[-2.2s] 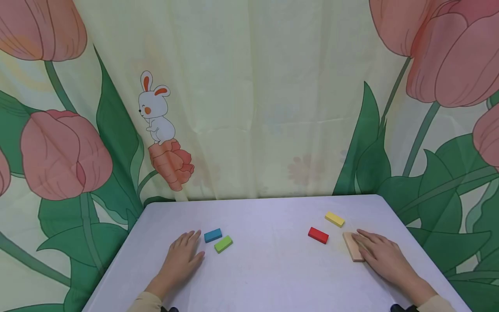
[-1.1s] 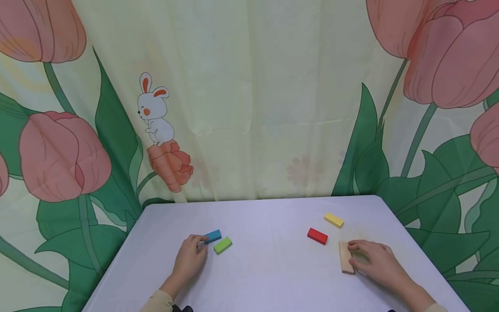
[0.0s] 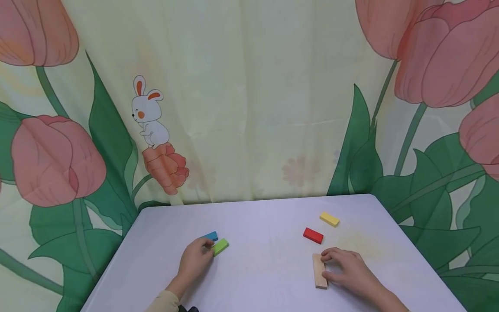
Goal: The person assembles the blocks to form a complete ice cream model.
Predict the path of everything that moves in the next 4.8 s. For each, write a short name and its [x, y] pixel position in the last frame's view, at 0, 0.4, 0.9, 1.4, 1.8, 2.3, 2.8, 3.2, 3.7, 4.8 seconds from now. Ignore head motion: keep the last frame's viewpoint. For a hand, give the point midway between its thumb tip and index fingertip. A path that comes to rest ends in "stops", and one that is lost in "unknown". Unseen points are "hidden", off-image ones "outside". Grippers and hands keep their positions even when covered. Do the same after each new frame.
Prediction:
long natural wooden block: [320, 270] [306, 276] [293, 279] [286, 282] [283, 284] stops
green block: [220, 247] [220, 247] [220, 247] [225, 247] [229, 247] [236, 247] [247, 248] [250, 248] [256, 249] [271, 252]
left hand: [216, 249] [217, 251] [217, 253] [222, 252] [226, 252] [233, 252] [243, 252] [246, 251] [253, 252] [268, 254]
right hand: [324, 271] [310, 276] [297, 279] [290, 282] [285, 284] stops

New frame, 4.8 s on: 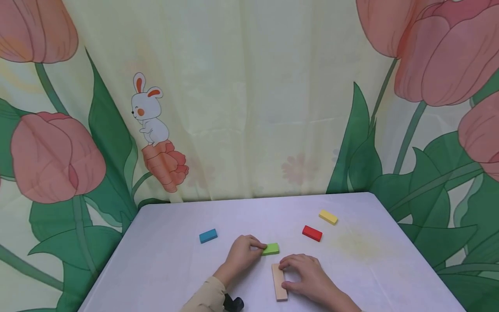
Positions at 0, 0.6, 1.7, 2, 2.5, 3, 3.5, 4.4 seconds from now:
green block: [270, 249] [271, 249] [273, 251] [273, 253] [274, 255] [274, 256] stops
right hand: [282, 280] [287, 259] [283, 250] [283, 252] [285, 254] [285, 256] stops

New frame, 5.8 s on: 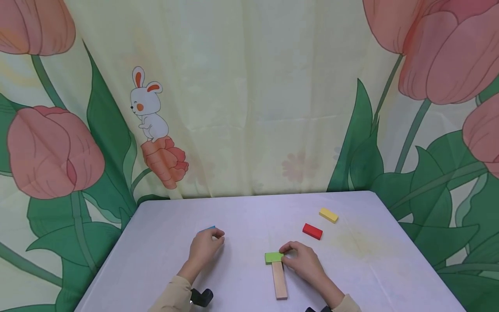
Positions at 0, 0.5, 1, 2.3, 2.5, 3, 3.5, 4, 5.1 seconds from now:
blue block: [211, 228] [209, 232] [208, 232] [220, 232] [223, 232] [230, 231] [238, 233] [247, 233] [266, 238]
left hand: [225, 238] [210, 235] [202, 232] [214, 234] [217, 234] [225, 234] [233, 236] [242, 235] [261, 240]

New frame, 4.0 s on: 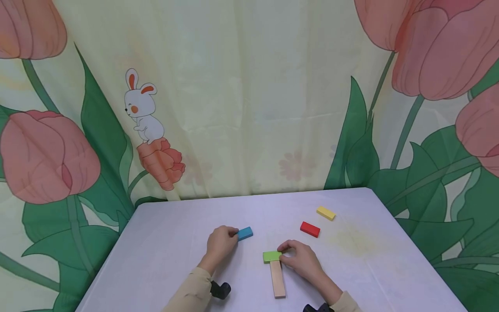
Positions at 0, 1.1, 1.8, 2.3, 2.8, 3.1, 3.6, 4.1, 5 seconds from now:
blue block: [245, 233] [264, 238] [271, 242] [270, 243] [270, 242] [270, 244] stops
left hand: [240, 235] [259, 239] [266, 243] [261, 243] [263, 246] [263, 247] [263, 251] [264, 253] [284, 274]
right hand: [283, 256] [283, 256] [282, 255] [288, 242] [287, 246] stops

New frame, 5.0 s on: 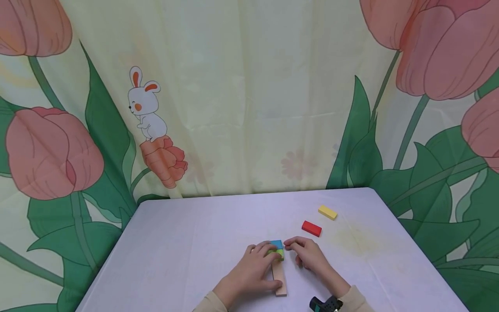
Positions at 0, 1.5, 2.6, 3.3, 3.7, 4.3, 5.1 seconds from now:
red block: [311, 228] [311, 228] [298, 228] [286, 230] [280, 230] [273, 232] [270, 234]
right hand: [291, 246] [324, 232] [311, 231] [299, 231] [291, 231] [284, 232] [286, 228]

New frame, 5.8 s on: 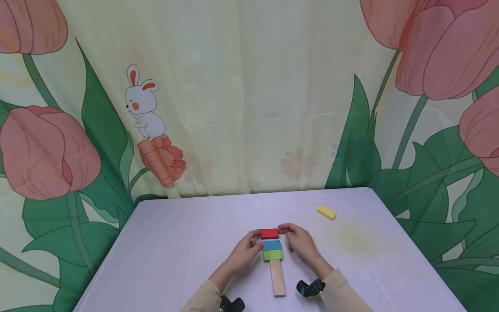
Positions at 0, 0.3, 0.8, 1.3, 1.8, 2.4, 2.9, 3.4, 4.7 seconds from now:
left hand: [266, 238] [266, 238] [267, 241] [268, 243] [274, 254] [282, 270] stops
right hand: [286, 232] [286, 232] [286, 234] [286, 234] [286, 235] [286, 235] [298, 226] [321, 213] [338, 218]

